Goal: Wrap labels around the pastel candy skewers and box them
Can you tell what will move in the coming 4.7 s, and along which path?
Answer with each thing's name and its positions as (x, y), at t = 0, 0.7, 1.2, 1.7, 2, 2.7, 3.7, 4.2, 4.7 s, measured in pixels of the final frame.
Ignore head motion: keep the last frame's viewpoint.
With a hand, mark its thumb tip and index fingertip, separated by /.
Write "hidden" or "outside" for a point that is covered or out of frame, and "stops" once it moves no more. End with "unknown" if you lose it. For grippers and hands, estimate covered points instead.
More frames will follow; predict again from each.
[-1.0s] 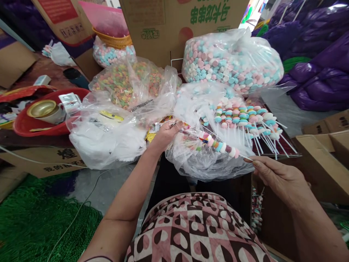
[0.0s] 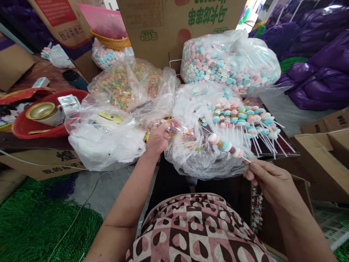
pastel candy skewer: (226, 146) (215, 147) (215, 147) (215, 145) (213, 147) (206, 147) (225, 127) (231, 128) (222, 130)
clear printed candy wrapper: (185, 135) (192, 158) (193, 159) (192, 155) (193, 152) (191, 156) (194, 149) (200, 151) (199, 152)
left hand: (174, 122)/(172, 122) (205, 140)/(204, 139) (198, 134)/(200, 132) (204, 139)/(200, 137) (201, 141)/(202, 136) (197, 142)/(204, 127) (183, 129)/(183, 118) (194, 142)/(195, 128) (195, 141)/(197, 148)
right hand: (248, 164)/(244, 162) (239, 166)/(233, 163) (241, 165)/(236, 164) (238, 166)/(233, 164) (231, 170)/(224, 168) (214, 171)/(206, 167) (216, 156)/(212, 153) (218, 155)/(214, 152) (217, 158)/(213, 156)

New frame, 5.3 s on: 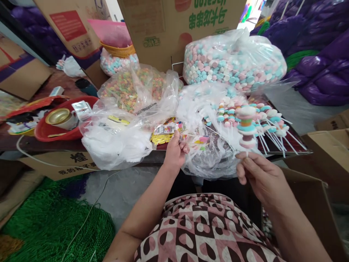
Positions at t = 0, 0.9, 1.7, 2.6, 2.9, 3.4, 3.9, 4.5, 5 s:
pastel candy skewer: (247, 128) (231, 120) (245, 125) (233, 128) (242, 129) (229, 153) (231, 157) (227, 157) (219, 159)
clear printed candy wrapper: (194, 140) (205, 147) (209, 147) (208, 148) (192, 140) (196, 143) (203, 145) (201, 145) (204, 150)
left hand: (179, 126)/(181, 138) (205, 143)/(203, 142) (198, 144)/(195, 146) (198, 144)/(196, 150) (183, 134)/(181, 140) (184, 134)/(183, 141) (191, 137)/(188, 141) (190, 135)/(186, 139) (195, 139)/(192, 142)
right hand: (241, 158)/(236, 157) (222, 147)/(223, 142) (228, 146)/(226, 150) (223, 148)/(223, 157) (243, 154)/(236, 156) (246, 175)/(237, 175) (257, 173)/(250, 173) (249, 171)/(243, 173) (239, 171)/(236, 174)

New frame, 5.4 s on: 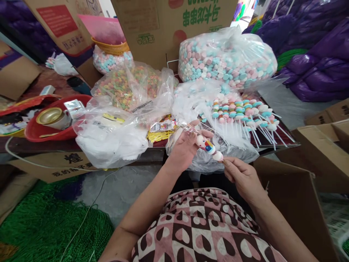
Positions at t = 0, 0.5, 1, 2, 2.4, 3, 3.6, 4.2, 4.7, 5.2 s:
pastel candy skewer: (208, 147) (206, 146) (200, 145) (198, 145) (197, 144) (194, 142) (190, 141) (190, 140) (191, 145) (189, 144)
clear printed candy wrapper: (196, 138) (194, 133) (188, 130) (183, 128) (188, 131) (185, 130) (179, 129) (178, 128) (181, 133) hidden
left hand: (196, 132)/(199, 122) (204, 132)/(203, 131) (193, 124)/(198, 121) (194, 128)/(197, 116) (206, 135)/(206, 142) (201, 130)/(201, 138) (187, 125)/(189, 120) (193, 137)/(194, 126) (187, 125)/(191, 134) unknown
right hand: (224, 160)/(218, 162) (216, 165)/(212, 165) (212, 164)/(207, 164) (213, 159)/(210, 165) (210, 158)/(206, 165) (208, 157)/(203, 162) (208, 163)/(203, 158) (209, 157)/(204, 162) (202, 158)/(198, 159) (200, 159)/(196, 156)

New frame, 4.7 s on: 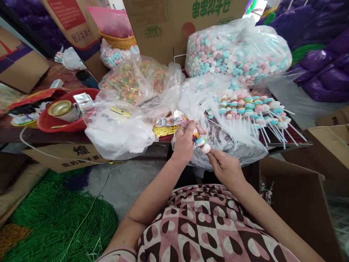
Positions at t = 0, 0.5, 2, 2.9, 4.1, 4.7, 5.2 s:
pastel candy skewer: (198, 139) (195, 138) (202, 138) (203, 139) (202, 138) (210, 126) (206, 132)
clear printed candy wrapper: (189, 127) hidden (195, 128) (197, 130) (197, 132) (208, 124) (205, 130)
right hand: (208, 153)/(204, 154) (206, 153)/(202, 151) (210, 150)/(207, 153) (216, 149)/(212, 152) (214, 152)/(208, 153) (218, 149)/(212, 154) (218, 150)/(215, 139)

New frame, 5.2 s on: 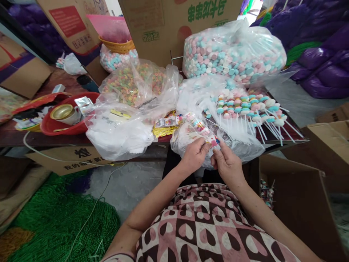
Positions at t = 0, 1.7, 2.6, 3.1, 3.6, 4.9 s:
pastel candy skewer: (203, 131) (198, 130) (181, 123) (151, 121) (150, 121) (173, 117)
clear printed candy wrapper: (202, 130) (198, 128) (182, 122) (150, 118) (149, 119) (173, 116)
left hand: (213, 142)/(204, 151) (200, 140)/(203, 156) (179, 131)/(180, 135) (154, 121)/(157, 129) (153, 124)/(157, 129) (173, 123)/(174, 131)
right hand: (215, 148)/(212, 138) (204, 130)/(194, 129) (177, 123)/(178, 124) (175, 128)/(176, 130) (175, 127)/(173, 128) (181, 128)/(179, 132)

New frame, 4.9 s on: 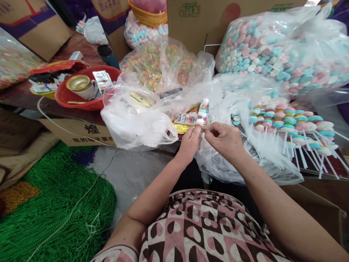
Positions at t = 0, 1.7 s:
pastel candy skewer: (202, 116) (230, 126)
clear printed candy wrapper: (203, 114) (231, 123)
gold twist tie: (203, 129) (227, 140)
left hand: (202, 123)/(200, 132) (230, 133)/(229, 129)
right hand: (208, 131)/(205, 134) (232, 142)/(226, 145)

